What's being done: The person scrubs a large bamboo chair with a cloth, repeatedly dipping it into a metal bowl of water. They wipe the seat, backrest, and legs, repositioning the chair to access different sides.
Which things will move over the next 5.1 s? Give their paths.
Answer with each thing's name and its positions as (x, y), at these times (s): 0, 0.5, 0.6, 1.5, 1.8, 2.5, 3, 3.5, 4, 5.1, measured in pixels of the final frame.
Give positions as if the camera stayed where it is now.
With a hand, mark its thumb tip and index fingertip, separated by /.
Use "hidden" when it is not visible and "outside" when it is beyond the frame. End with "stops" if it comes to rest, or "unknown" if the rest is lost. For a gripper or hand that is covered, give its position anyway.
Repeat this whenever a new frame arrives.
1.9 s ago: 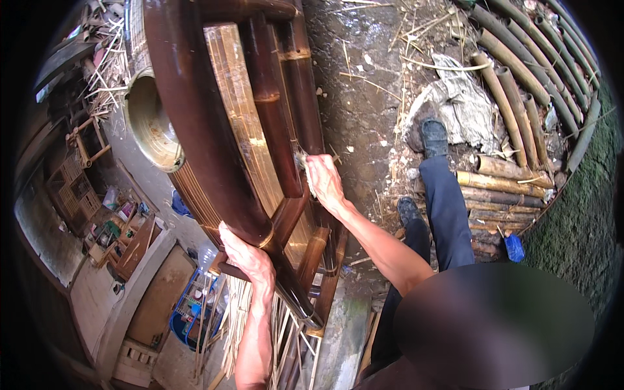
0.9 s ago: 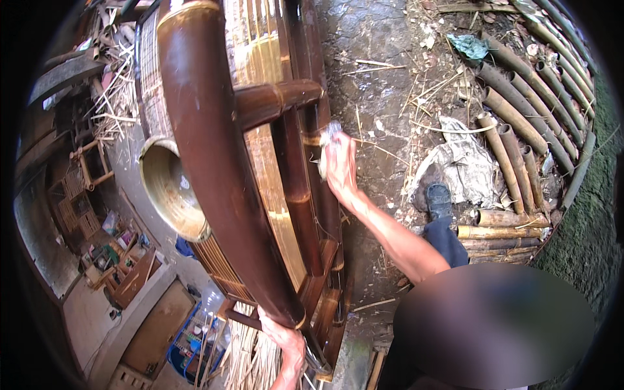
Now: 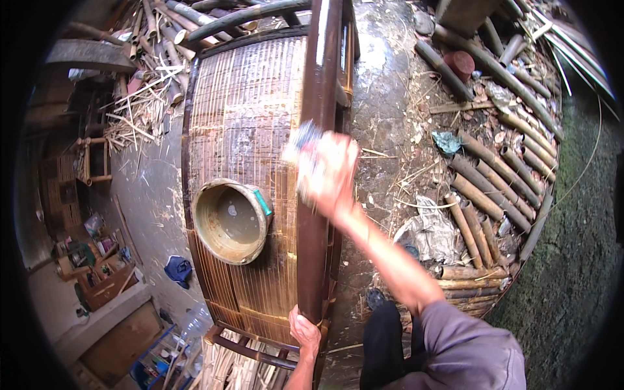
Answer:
scrubbing cloth with steel scourer: (303, 144) (309, 54) (316, 66) outside outside outside outside outside outside outside
left hand: (301, 313)/(301, 305) (310, 310)/(306, 302) (309, 311)/(305, 303) (285, 95)/(270, 93) outside outside outside outside outside outside
right hand: (307, 164)/(313, 154) (310, 80)/(310, 68) (308, 79)/(310, 67) outside outside outside outside outside outside outside

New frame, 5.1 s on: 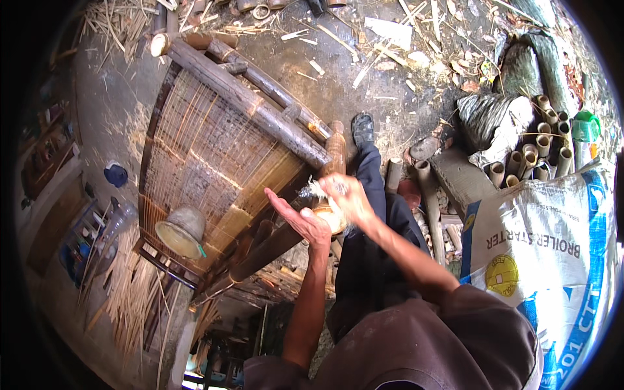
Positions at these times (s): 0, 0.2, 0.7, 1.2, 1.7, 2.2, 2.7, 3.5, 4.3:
scrubbing cloth with steel scourer: (315, 189) (320, 189) (332, 174) (294, 152) (288, 157) (282, 163) (179, 191) (187, 178) (180, 164)
gray water bucket with green handle grip: (181, 233) (181, 233) (181, 233) (181, 233) (181, 233) (181, 233) (181, 233) (182, 222) (171, 189)
left hand: (302, 205)/(268, 191) (302, 203)/(269, 191) (319, 191)/(289, 181) (311, 205)/(291, 211) (342, 218)/(332, 229) (337, 207)/(339, 218) (338, 210)/(347, 217) (351, 208)/(357, 213) (344, 212)/(351, 216)
right hand: (326, 177)/(326, 180) (330, 178)/(329, 180) (323, 183)/(326, 183) (288, 160)/(295, 158) (319, 183)/(324, 180) (266, 164)/(279, 160) (170, 210)/(175, 188) (179, 191)/(181, 187) (180, 163)/(177, 166)

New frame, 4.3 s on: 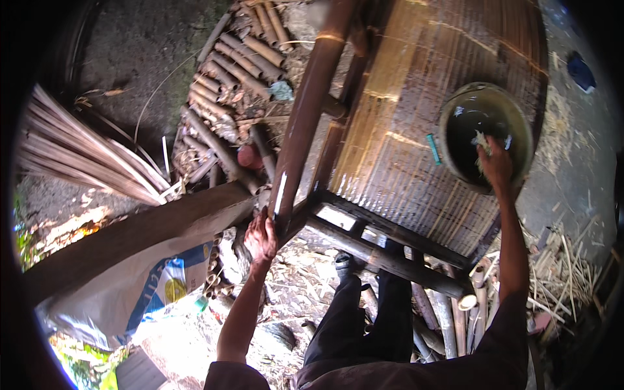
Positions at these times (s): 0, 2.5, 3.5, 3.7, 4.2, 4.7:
scrubbing cloth with steel scourer: (483, 145) (353, 137) hidden hidden hidden (364, 127)
left hand: (268, 219)/(264, 208) (304, 171)/(282, 152) (314, 164)/(299, 150) (317, 170)/(298, 153) (315, 173)/(296, 148) (301, 162)/(290, 145)
right hand: (481, 151)/(488, 140) (349, 148)/(350, 132) (384, 85)/(388, 75) (381, 87)/(385, 77) (383, 116)/(386, 105) (358, 143)/(365, 131)

